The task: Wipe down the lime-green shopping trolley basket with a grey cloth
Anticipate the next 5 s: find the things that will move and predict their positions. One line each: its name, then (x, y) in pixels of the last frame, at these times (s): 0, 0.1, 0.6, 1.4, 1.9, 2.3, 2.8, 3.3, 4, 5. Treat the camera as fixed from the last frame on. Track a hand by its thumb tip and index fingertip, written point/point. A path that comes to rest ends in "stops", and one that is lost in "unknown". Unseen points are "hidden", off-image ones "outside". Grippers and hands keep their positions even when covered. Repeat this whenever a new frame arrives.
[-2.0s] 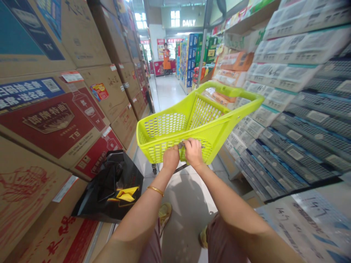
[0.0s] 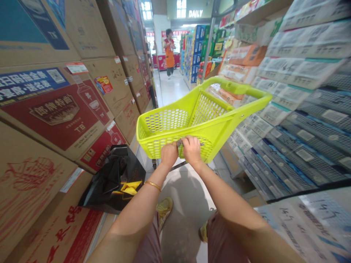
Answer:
grey cloth: (182, 141) (182, 135) (181, 148) (179, 141) (181, 146) (180, 142) (183, 147) (182, 140) (182, 153) (179, 156)
right hand: (184, 143)/(181, 140) (186, 139)/(182, 134) (181, 152)/(179, 151) (182, 145)/(179, 143) (184, 148)/(181, 146) (182, 146)/(180, 143) (187, 149)/(184, 146) (183, 145)/(181, 142) (183, 155)/(181, 155) (179, 159)/(178, 159)

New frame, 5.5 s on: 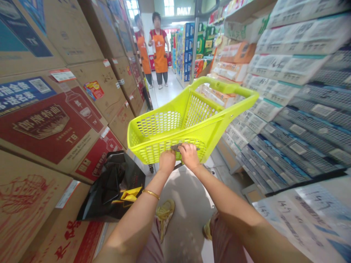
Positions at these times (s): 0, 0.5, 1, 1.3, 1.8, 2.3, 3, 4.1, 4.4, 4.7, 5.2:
grey cloth: (178, 148) (178, 154) (177, 149) (179, 156) (178, 142) (179, 156) (182, 143) (182, 144) (183, 151) (184, 140) (183, 147)
left hand: (171, 154)/(172, 154) (172, 154)/(173, 153) (172, 154)/(173, 154) (172, 154)/(173, 153) (172, 153)/(173, 152) (173, 154)/(173, 153) (179, 150)/(179, 149) stops
right hand: (181, 151)/(177, 147) (180, 157)/(177, 156) (179, 153)/(177, 150) (180, 159)/(178, 158) (182, 144)/(177, 141) (182, 158)/(179, 157) (187, 149)/(183, 145) (186, 149)/(181, 145) (186, 154)/(182, 152) (189, 142)/(184, 138) (185, 151)/(182, 148)

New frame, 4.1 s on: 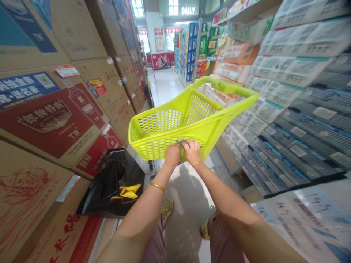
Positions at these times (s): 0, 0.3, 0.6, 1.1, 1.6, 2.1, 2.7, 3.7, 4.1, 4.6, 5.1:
grey cloth: (182, 142) (183, 150) (184, 138) (184, 146) (184, 142) (183, 144) (183, 144) (183, 144) (183, 145) (183, 151) (184, 143)
right hand: (186, 148)/(181, 144) (186, 153)/(182, 150) (189, 141)/(184, 137) (185, 150)/(182, 147) (187, 144)/(183, 140) (185, 149)/(182, 146) (186, 147)/(182, 144) (186, 146)/(182, 143) (186, 149)/(182, 146) (185, 153)/(181, 150) (187, 145)/(183, 141)

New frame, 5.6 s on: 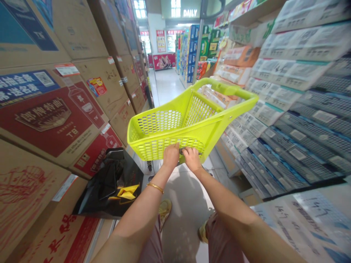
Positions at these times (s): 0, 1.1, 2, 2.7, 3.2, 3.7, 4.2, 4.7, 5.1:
grey cloth: (183, 150) (185, 147) (186, 145) (183, 141) (179, 144) (180, 145) (179, 151) (181, 138) (179, 147)
right hand: (185, 154)/(181, 151) (188, 152)/(183, 148) (189, 149)/(185, 146) (186, 144)/(183, 141) (182, 146)/(180, 144) (183, 148)/(180, 146) (181, 154)/(180, 154) (184, 141)/(181, 138) (182, 150)/(180, 148)

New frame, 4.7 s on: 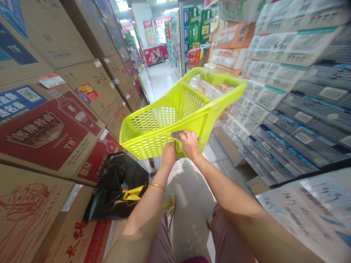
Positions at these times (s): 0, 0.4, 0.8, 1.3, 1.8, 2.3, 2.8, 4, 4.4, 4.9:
grey cloth: (178, 135) (178, 145) (177, 138) (177, 146) (178, 145) (177, 142) (178, 149) (177, 146) (179, 141) (180, 139)
left hand: (173, 146)/(175, 143) (172, 146)/(174, 142) (172, 146)/(174, 144) (172, 146)/(174, 144) (172, 146)/(174, 145) (171, 147)/(174, 145) (171, 147)/(174, 144) (171, 147)/(173, 143) (178, 151)/(179, 148) (177, 150)/(180, 149)
right hand: (181, 138)/(178, 135) (180, 148)/(178, 146) (181, 141)/(178, 137) (180, 148)/(178, 147) (181, 148)/(178, 145) (180, 144)/(177, 141) (182, 153)/(179, 151) (181, 147)/(177, 145) (187, 143)/(181, 139) (186, 142)/(181, 139)

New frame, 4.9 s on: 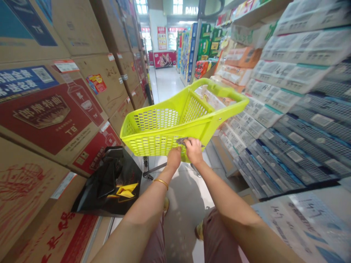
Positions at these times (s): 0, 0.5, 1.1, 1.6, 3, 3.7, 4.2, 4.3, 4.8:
grey cloth: (182, 141) (181, 152) (181, 146) (181, 151) (179, 146) (181, 152) (180, 149) stops
right hand: (187, 145)/(183, 142) (183, 156)/(180, 154) (185, 149)/(182, 146) (182, 153)/(181, 152) (183, 149)/(180, 146) (181, 155)/(180, 155) (183, 152)/(180, 149) stops

